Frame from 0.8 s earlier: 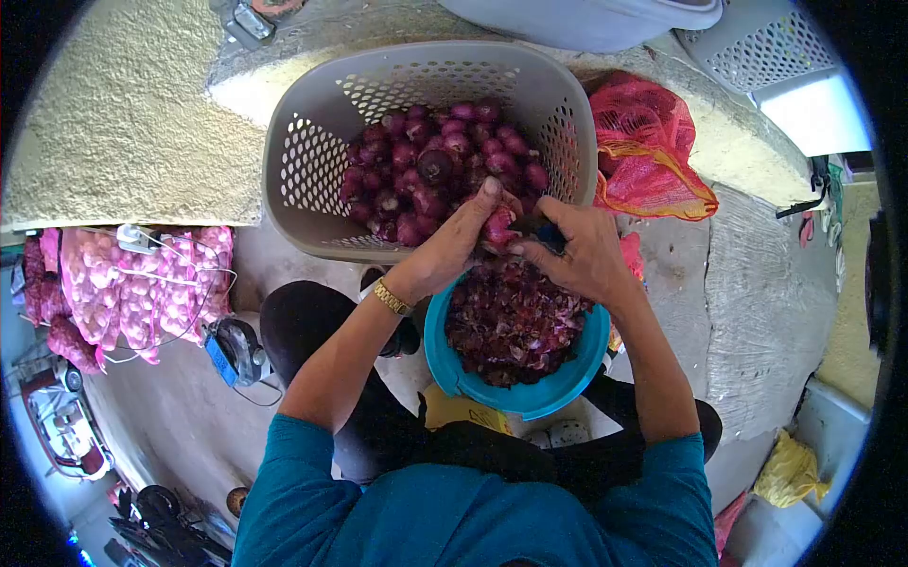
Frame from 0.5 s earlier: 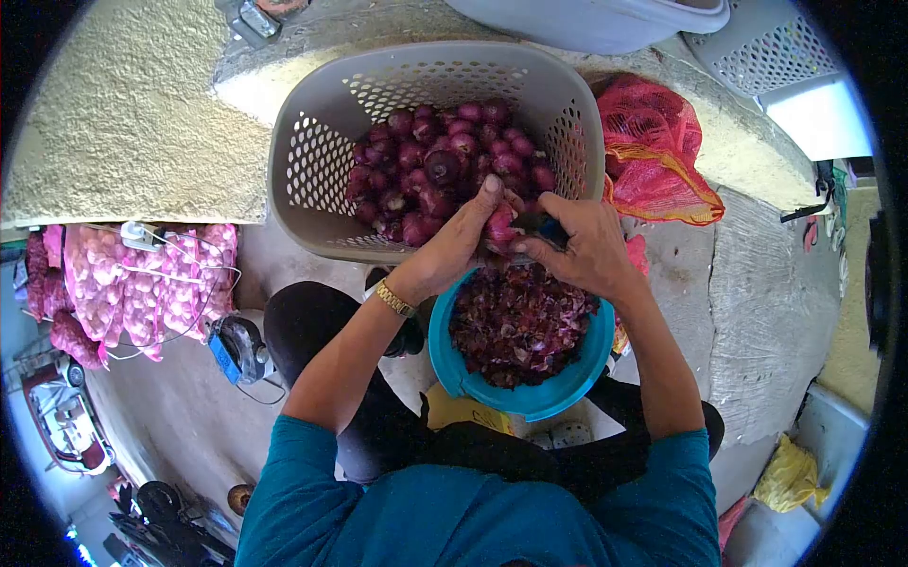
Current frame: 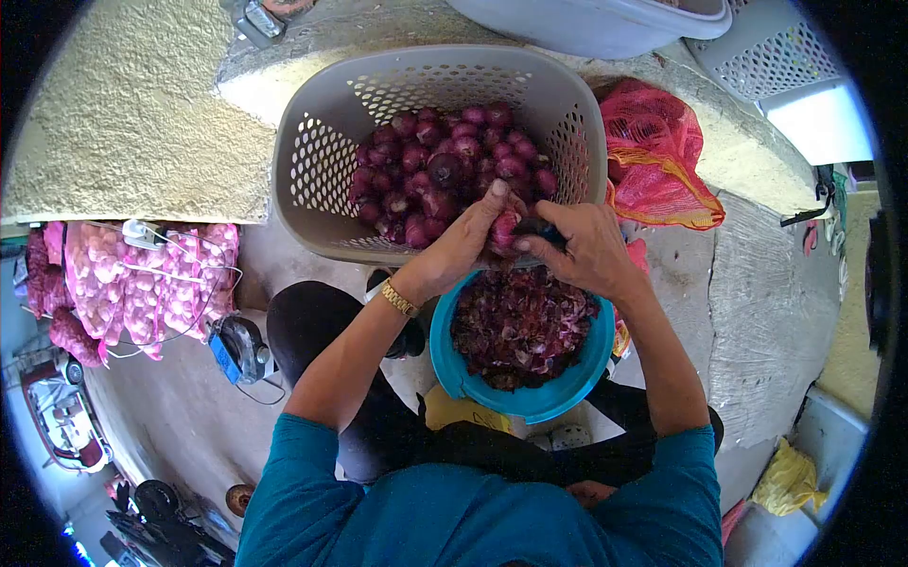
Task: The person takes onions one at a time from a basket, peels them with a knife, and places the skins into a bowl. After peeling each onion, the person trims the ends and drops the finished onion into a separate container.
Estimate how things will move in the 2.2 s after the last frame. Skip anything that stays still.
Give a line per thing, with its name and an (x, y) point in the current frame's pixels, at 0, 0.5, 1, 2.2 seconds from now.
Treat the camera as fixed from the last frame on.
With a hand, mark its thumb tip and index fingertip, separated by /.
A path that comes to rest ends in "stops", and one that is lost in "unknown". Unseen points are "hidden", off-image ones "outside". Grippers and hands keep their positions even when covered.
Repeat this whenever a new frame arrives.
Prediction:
small knife with dark blue handle: (539, 231) (544, 235) (553, 229) (562, 251)
left hand: (492, 180)/(529, 216) (502, 186)/(536, 215) (496, 173)/(540, 219) (519, 189)/(543, 230)
right hand: (518, 247)/(539, 225) (524, 249)/(548, 240) (527, 247)/(557, 222) (543, 262)/(566, 252)

